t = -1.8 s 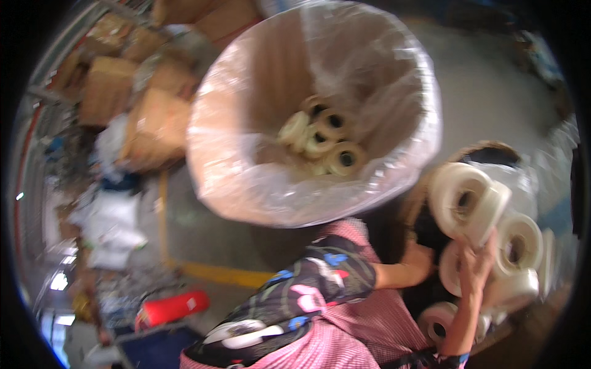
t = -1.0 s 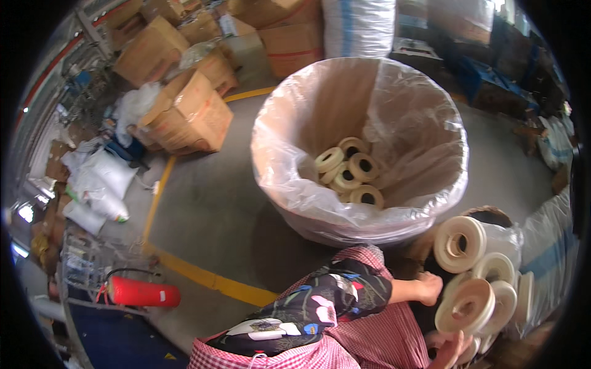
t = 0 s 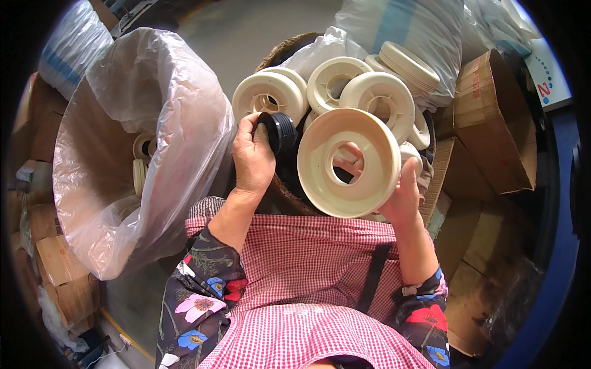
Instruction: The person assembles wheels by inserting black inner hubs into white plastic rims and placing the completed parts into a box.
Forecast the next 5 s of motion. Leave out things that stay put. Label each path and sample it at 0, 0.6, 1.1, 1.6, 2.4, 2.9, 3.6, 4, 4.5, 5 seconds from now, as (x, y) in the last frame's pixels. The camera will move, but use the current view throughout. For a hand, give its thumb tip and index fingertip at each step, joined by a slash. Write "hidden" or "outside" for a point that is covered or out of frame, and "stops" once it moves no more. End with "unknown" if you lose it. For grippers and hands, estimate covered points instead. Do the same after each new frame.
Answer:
white plastic wheel rim: (349, 163) (328, 170) (314, 175) (323, 173) (327, 169) (327, 168) (322, 174) (319, 177) (317, 177) (322, 191)
black threaded hub: (277, 132) (309, 164) (307, 163) (304, 163) (310, 166) (306, 162) hidden hidden hidden hidden
left hand: (263, 123)/(267, 113) (323, 182)/(306, 141) (307, 153)/(329, 162) (318, 165)/(305, 157) (328, 177)/(303, 145) (322, 172)/(309, 147) (309, 152)/(318, 160) (314, 150)/(326, 164) (315, 164)/(329, 163) (321, 173)/(339, 178)
right hand: (416, 155)/(361, 140) (364, 155)/(330, 153) (334, 212)/(331, 160) (331, 168)/(320, 164) (328, 178)/(322, 157) (340, 167)/(333, 153) (325, 190)/(328, 155) (328, 201)/(325, 176) (341, 193)/(328, 173) (334, 208)/(328, 198)

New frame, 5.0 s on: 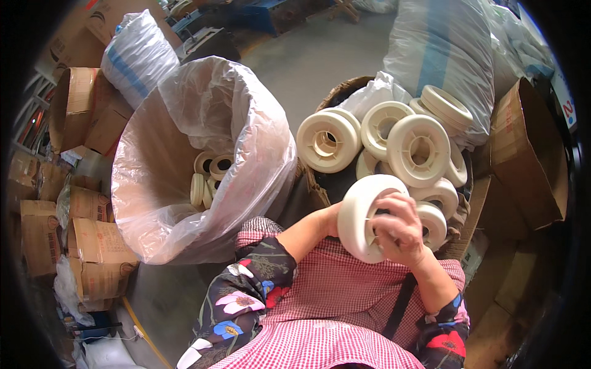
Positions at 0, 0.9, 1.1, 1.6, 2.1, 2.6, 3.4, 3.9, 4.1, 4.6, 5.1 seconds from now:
white plastic wheel rim: (371, 218) (388, 205) (378, 205) (371, 202) (155, 117) (204, 177) hidden hidden hidden hidden hidden
white plastic wheel rim: (418, 150) (418, 150) (418, 150) (418, 150) (419, 149) (410, 153) (372, 191) (371, 208) (369, 215) (377, 204) (378, 206)
left hand: (372, 200)/(386, 207) (384, 197)/(385, 186) (381, 191)/(391, 180) (370, 180)/(383, 186) (196, 141)/(196, 139) (364, 217)/(358, 209) (370, 189)/(371, 170) (364, 197)/(380, 202) (366, 192)/(386, 200) (375, 196)/(382, 184) (379, 202)/(381, 186)
right hand: (379, 228)/(375, 218) (393, 207)/(392, 189) (386, 219)/(386, 196) (391, 196)/(381, 206) (409, 180)/(420, 163) (398, 191)/(414, 165) (379, 227)/(384, 184) (376, 258)/(370, 226) (374, 262)/(365, 235) (386, 224)/(389, 191) (394, 195)/(385, 215)

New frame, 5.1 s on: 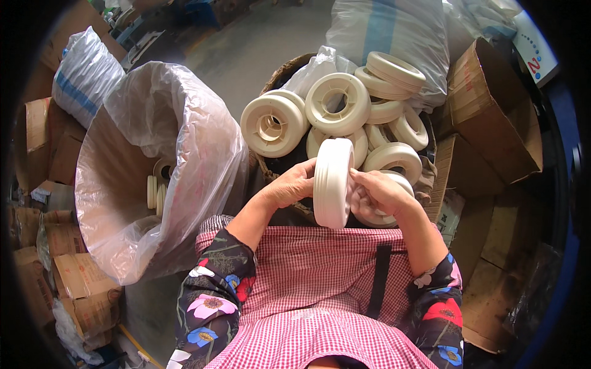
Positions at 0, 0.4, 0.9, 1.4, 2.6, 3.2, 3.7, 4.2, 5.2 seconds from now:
white plastic wheel rim: (333, 183) (329, 171) (332, 172) (326, 178) (323, 185) (335, 170) (323, 178) (330, 185) (229, 137)
black threaded hub: hidden hidden hidden (338, 178) (334, 186) (335, 184) (336, 183) (303, 167) (227, 132)
left hand: (333, 179)/(336, 161) (325, 166)/(333, 155) (329, 165)/(334, 151) (319, 163)/(334, 163) (316, 172)/(333, 171) (328, 160)/(340, 154) (316, 160)/(333, 163) (327, 170)/(336, 172) (225, 138)/(253, 130)
right hand: (350, 168)/(345, 191) (349, 188)/(343, 153) (345, 181)/(344, 155) (349, 199)/(329, 195) (337, 207)/(329, 192) (358, 187)/(347, 152) (336, 196)/(329, 173) (356, 158)/(338, 171) (363, 155)/(367, 167)

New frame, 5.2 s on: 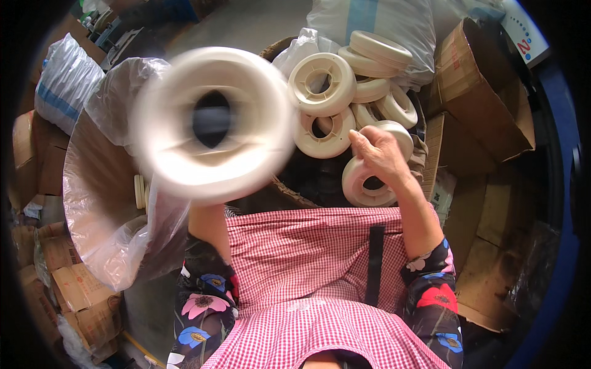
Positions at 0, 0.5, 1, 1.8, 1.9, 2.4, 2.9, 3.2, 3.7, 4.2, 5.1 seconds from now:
white plastic wheel rim: (369, 183) (372, 188) (350, 151) (331, 151) (329, 149) (333, 148) (264, 113) (93, 170) hidden hidden hidden
white plastic wheel rim: (321, 84) (321, 84) (321, 84) (321, 84) (321, 84) (321, 84) (321, 84) (329, 86) (343, 83) (323, 137) (324, 140)
black threaded hub: hidden hidden (307, 144) (314, 145) (312, 144) (314, 145) (270, 105) (91, 169) hidden hidden hidden
left hand: (211, 125)/(239, 116) (332, 178)/(338, 160) (315, 159)/(316, 152) (328, 159)/(321, 128) (329, 161)/(321, 127) (332, 160)/(326, 125) (238, 125)/(254, 107) (309, 169)/(316, 159) (319, 177)/(325, 165) (311, 130)/(300, 112) (316, 136)/(311, 120)
right hand: (353, 136)/(359, 148) (365, 180)/(364, 161) (373, 131)/(368, 123) (343, 152)/(338, 129) (344, 146)/(337, 128) (349, 138)/(341, 137) (359, 126)/(360, 125) (332, 121)/(333, 93) (333, 122)/(347, 94) (358, 128)/(327, 126) (334, 155)/(333, 118)

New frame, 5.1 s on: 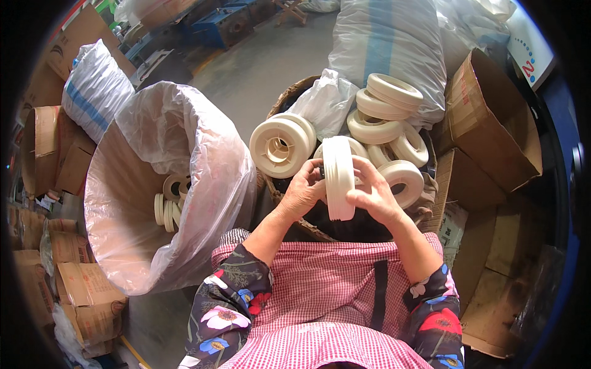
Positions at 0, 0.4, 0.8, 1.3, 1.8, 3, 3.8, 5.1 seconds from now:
white plastic wheel rim: (338, 178) (343, 183) (347, 188) (339, 179) (328, 174) hidden hidden hidden
white plastic wheel rim: (356, 149) (356, 149) (356, 149) (356, 149) (356, 149) (340, 178) stops
left hand: (331, 173)/(327, 158) (337, 185)/(333, 163) (342, 196)/(337, 167) (341, 187)/(331, 159) (321, 183)/(320, 159) (321, 164)/(327, 161) (335, 175)/(335, 162) (339, 182)/(335, 164)
right hand: (347, 192)/(347, 157) (350, 188)/(349, 162) (354, 176)/(344, 185) (354, 171)/(351, 189) (355, 171)/(357, 184) (357, 166)/(339, 166) (349, 190)/(347, 157) (352, 169)/(344, 169)

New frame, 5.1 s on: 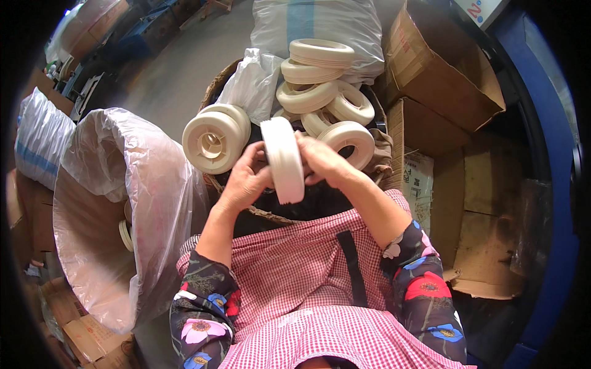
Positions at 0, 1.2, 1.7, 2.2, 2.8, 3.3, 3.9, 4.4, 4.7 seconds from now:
white plastic wheel rim: (283, 160) (105, 183) (137, 237) hidden hidden hidden hidden hidden hidden
white plastic wheel rim: (346, 148) (336, 153) (328, 161) (284, 155) (263, 161) (270, 155) (258, 149) (102, 256) (129, 264)
black threaded hub: hidden hidden hidden (262, 144) (265, 152) hidden hidden (103, 254) hidden
left hand: (278, 162)/(272, 143) (136, 179)/(150, 176) (278, 188)/(269, 180) (269, 154)/(270, 141) (278, 159)/(270, 136) (274, 154)/(269, 133) (248, 147)/(249, 127) (245, 140)/(218, 130) (251, 146)/(230, 142)
right hand: (289, 144)/(284, 146) (338, 142)/(339, 122) (334, 141)/(337, 122) (296, 143)/(291, 142) (290, 150)/(285, 129) (291, 141)/(286, 128) (302, 126)/(303, 134) (275, 140)/(279, 142) (275, 147)/(281, 146)

